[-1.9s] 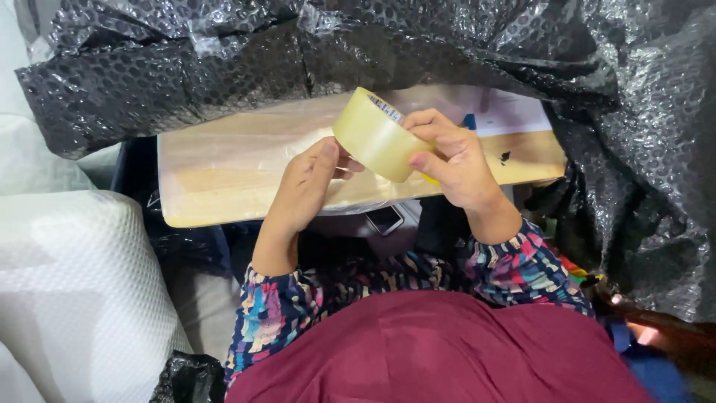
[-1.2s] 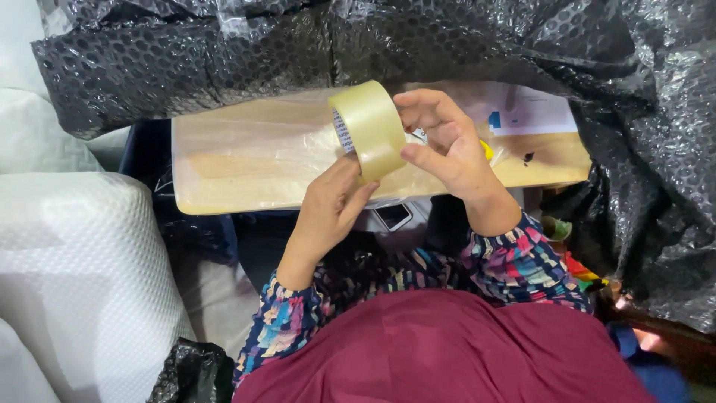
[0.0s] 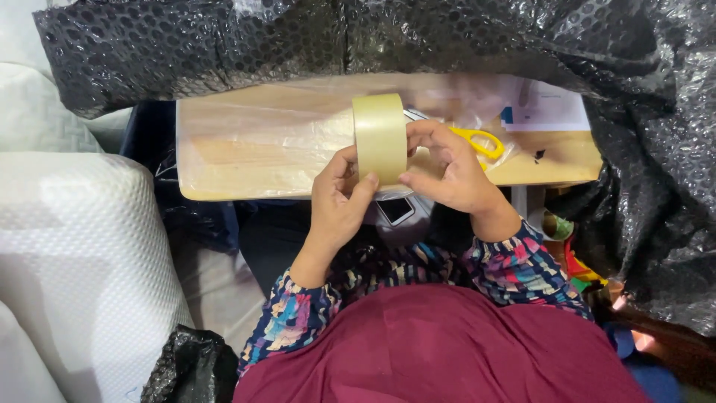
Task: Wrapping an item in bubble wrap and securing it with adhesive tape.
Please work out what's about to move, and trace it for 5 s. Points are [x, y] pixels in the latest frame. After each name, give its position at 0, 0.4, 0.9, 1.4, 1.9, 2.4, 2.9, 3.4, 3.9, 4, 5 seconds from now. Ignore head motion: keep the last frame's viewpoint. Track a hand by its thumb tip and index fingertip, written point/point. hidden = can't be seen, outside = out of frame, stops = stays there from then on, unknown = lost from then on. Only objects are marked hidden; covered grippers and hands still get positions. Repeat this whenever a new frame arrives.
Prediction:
roll of clear yellowish packing tape: [379, 139] [372, 144] [377, 146] [379, 149] [373, 139] [378, 138] [367, 135] [373, 127] [360, 136] [363, 132] [370, 129]
left hand: [374, 176]/[374, 153] [367, 171]/[371, 153] [374, 175]/[377, 167] [384, 183]/[384, 163] [373, 193]/[379, 166] [385, 192]/[392, 162] [356, 174]/[359, 146] [381, 181]/[382, 161] [353, 168]/[355, 137] [362, 175]/[363, 144] [364, 168]/[363, 132]
right hand: [397, 183]/[398, 135] [402, 186]/[399, 146] [406, 171]/[401, 146] [408, 170]/[406, 159] [409, 182]/[406, 156] [410, 170]/[402, 155] [406, 175]/[400, 156] [404, 148]/[396, 126] [399, 173]/[393, 159] [402, 173]/[396, 155] [400, 173]/[398, 156]

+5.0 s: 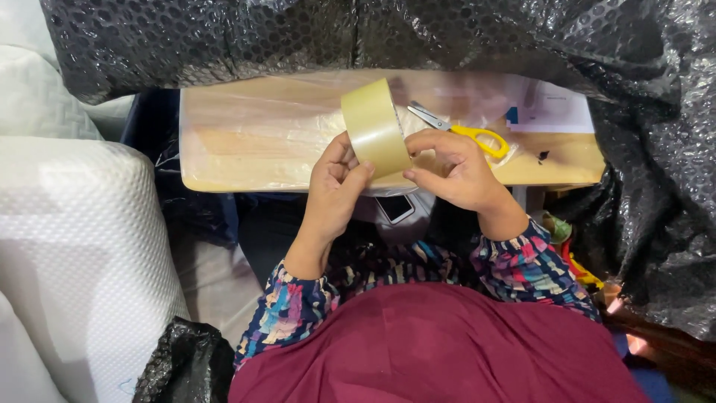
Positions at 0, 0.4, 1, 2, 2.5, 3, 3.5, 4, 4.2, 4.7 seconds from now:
left hand: [369, 168]/[369, 132] [383, 182]/[365, 117] [380, 170]/[363, 110] [373, 154]/[357, 114] [378, 164]/[363, 114] [376, 164]/[365, 115] [378, 163]/[366, 115] [378, 162]/[367, 112] [376, 161]/[366, 113] [364, 156]/[365, 125]
right hand: [404, 173]/[404, 156] [401, 163]/[400, 134] [400, 155]/[404, 102] [392, 149]/[400, 99] [403, 140]/[397, 131] [398, 137]/[400, 134] [393, 134]/[396, 128] [387, 132]/[390, 124] [385, 124]/[391, 122] [414, 154]/[408, 109]

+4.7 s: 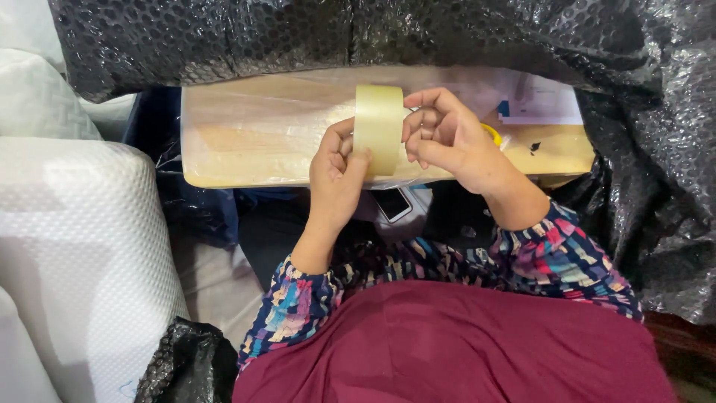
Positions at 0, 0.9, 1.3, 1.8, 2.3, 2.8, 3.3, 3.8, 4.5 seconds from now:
roll of clear yellowish packing tape: [378, 130] [378, 133] [381, 132] [380, 135] [385, 151] [381, 145] [372, 143] [364, 130] [367, 132]
left hand: [365, 150]/[365, 119] [363, 150]/[367, 133] [374, 169]/[373, 139] [365, 158]/[368, 132] [356, 165]/[375, 141] [369, 156]/[345, 152] [365, 163]/[340, 134] [364, 171]/[336, 129] [364, 168]/[360, 149]
right hand: [415, 147]/[408, 103] [398, 159]/[396, 146] [401, 153]/[399, 142] [401, 157]/[392, 135] [414, 164]/[408, 106] [398, 159]/[404, 122] [411, 145]/[407, 137] [398, 160]/[399, 123] [394, 158]/[391, 150]

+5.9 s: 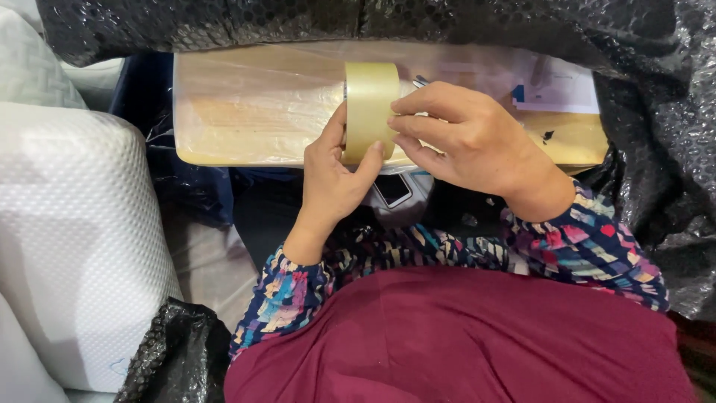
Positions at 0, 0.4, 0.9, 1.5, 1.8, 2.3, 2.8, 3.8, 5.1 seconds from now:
right hand: [405, 136]/[394, 122] [400, 131]/[394, 125] [402, 122]/[396, 121] [400, 130]/[396, 119] [396, 133]/[392, 115] [394, 130]/[395, 114] [391, 129]/[395, 113] [389, 133]/[392, 110] [388, 122]/[394, 107]

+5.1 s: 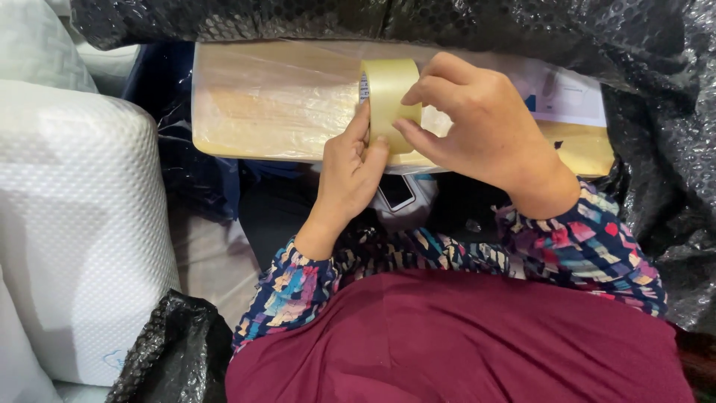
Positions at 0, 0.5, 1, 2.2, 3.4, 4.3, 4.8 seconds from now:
left hand: [378, 146]/[380, 98] [380, 134]/[385, 105] [379, 138]/[383, 104] [386, 140]/[383, 102] [386, 138]/[383, 102] stops
right hand: [405, 120]/[412, 105] [408, 122]/[408, 112] [404, 117]/[412, 116] [401, 128]/[404, 119] [401, 127]/[398, 118] [394, 118]/[402, 118] [389, 115]/[403, 117]

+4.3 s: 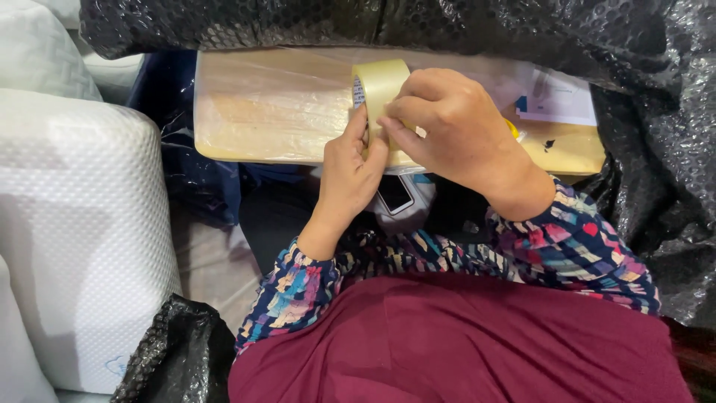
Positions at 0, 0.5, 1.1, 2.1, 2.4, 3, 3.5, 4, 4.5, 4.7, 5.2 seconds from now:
left hand: [379, 138]/[379, 101] [383, 134]/[380, 99] [376, 126]/[382, 113] [378, 135]/[386, 110] [387, 152]/[382, 107] [388, 149]/[386, 108] [391, 150]/[389, 111] [393, 146]/[392, 113] [393, 149]/[392, 114] [390, 150]/[389, 104] [390, 145]/[387, 105]
right hand: [389, 118]/[397, 118] [384, 115]/[399, 117] [420, 129]/[414, 108] [407, 131]/[403, 123] [407, 124]/[405, 123] [403, 129]/[398, 127] [405, 132]/[395, 118] [403, 132]/[395, 123] [396, 135]/[385, 120] [393, 129]/[385, 122] [391, 123]/[388, 120]

